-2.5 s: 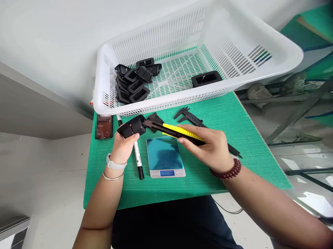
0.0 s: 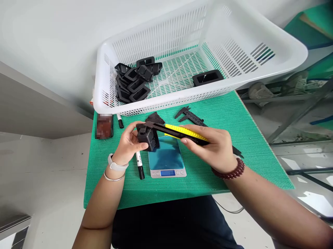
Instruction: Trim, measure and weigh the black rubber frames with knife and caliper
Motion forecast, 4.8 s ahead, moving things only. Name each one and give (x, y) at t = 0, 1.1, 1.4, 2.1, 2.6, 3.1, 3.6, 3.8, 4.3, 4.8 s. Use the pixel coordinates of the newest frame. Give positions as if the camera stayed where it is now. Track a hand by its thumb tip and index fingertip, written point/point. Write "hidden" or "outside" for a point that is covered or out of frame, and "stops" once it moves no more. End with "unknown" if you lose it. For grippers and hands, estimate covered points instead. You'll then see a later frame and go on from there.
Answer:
black rubber frame: (148, 137) (144, 138) (144, 138) (144, 137) (144, 138) (144, 137) (141, 132) (131, 126) (131, 126) (137, 129)
yellow and black utility knife: (178, 133) (175, 134) (175, 135) (175, 134) (174, 134) (174, 136) (182, 130) (184, 126) (179, 130) (183, 128)
left hand: (148, 146)/(144, 125) (147, 141)/(145, 125) (147, 141)/(144, 125) (148, 140)/(145, 124) (148, 140)/(145, 124) (148, 140)/(145, 125) (143, 138)/(136, 122) (131, 133)/(122, 120) (134, 133)/(125, 118) (146, 138)/(135, 124)
right hand: (181, 139)/(179, 130) (179, 142)/(178, 130) (178, 143)/(176, 131) (178, 142)/(177, 129) (179, 141)/(177, 129) (178, 142)/(177, 129) (183, 135)/(183, 124) (185, 132)/(184, 123) (181, 135)/(179, 127) (184, 135)/(182, 126)

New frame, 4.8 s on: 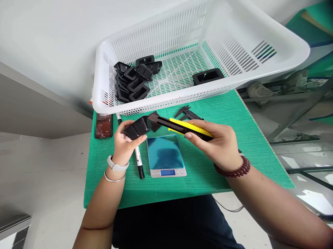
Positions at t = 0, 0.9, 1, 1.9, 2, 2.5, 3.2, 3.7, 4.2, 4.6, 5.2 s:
black rubber frame: (137, 128) (138, 127) (138, 126) (134, 126) (135, 126) (137, 127) (136, 128) (137, 127) (132, 124) (142, 130) (145, 134)
left hand: (146, 137)/(135, 124) (143, 138)/(132, 122) (143, 138)/(132, 122) (144, 134)/(129, 124) (145, 135)/(131, 124) (146, 136)/(134, 124) (147, 136)/(136, 123) (146, 135)/(134, 124) (139, 135)/(125, 120) (149, 141)/(139, 122) (150, 146)/(141, 125)

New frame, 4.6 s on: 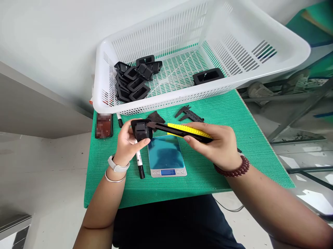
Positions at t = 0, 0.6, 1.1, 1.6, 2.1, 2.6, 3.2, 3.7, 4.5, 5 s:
black rubber frame: (142, 130) (145, 133) (145, 133) (144, 132) (143, 132) (143, 131) (145, 134) stops
left hand: (150, 141)/(140, 122) (150, 146)/(141, 125) (150, 145)/(140, 125) (149, 145)/(140, 125) (148, 142)/(139, 125) (147, 142)/(139, 124) (148, 145)/(141, 126) (150, 148)/(143, 128) stops
right hand: (184, 136)/(182, 129) (184, 137)/(181, 129) (183, 139)/(180, 129) (182, 138)/(181, 128) (183, 138)/(181, 129) (183, 137)/(181, 128) (181, 138)/(178, 129) (180, 143)/(178, 132) stops

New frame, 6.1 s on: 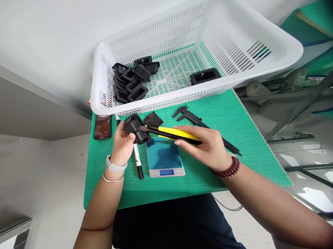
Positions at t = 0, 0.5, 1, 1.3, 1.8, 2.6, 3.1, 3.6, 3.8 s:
black rubber frame: (136, 129) (133, 127) (132, 130) (131, 132) (124, 127) (120, 126) (121, 130) (130, 134) (129, 136)
yellow and black utility knife: (172, 133) (173, 133) (176, 127) (179, 124) (177, 126) (166, 136) stops
black caliper: (190, 116) (190, 116) (190, 116) (190, 116) (190, 116) (190, 120) (194, 122) (154, 154) (126, 162)
left hand: (133, 135)/(133, 123) (124, 127)/(130, 121) (126, 125)/(131, 123) (128, 129)/(131, 123) (115, 119)/(130, 118) (111, 119)/(121, 124) (109, 121)/(123, 122) (121, 125)/(128, 126) (125, 127)/(128, 127)
right hand: (176, 140)/(175, 129) (176, 140)/(174, 128) (177, 134)/(177, 125) (179, 128)/(179, 119) (178, 133)/(178, 122) (189, 119)/(188, 120) (203, 126)/(205, 130) (174, 148)/(183, 141) (150, 157)/(166, 146)

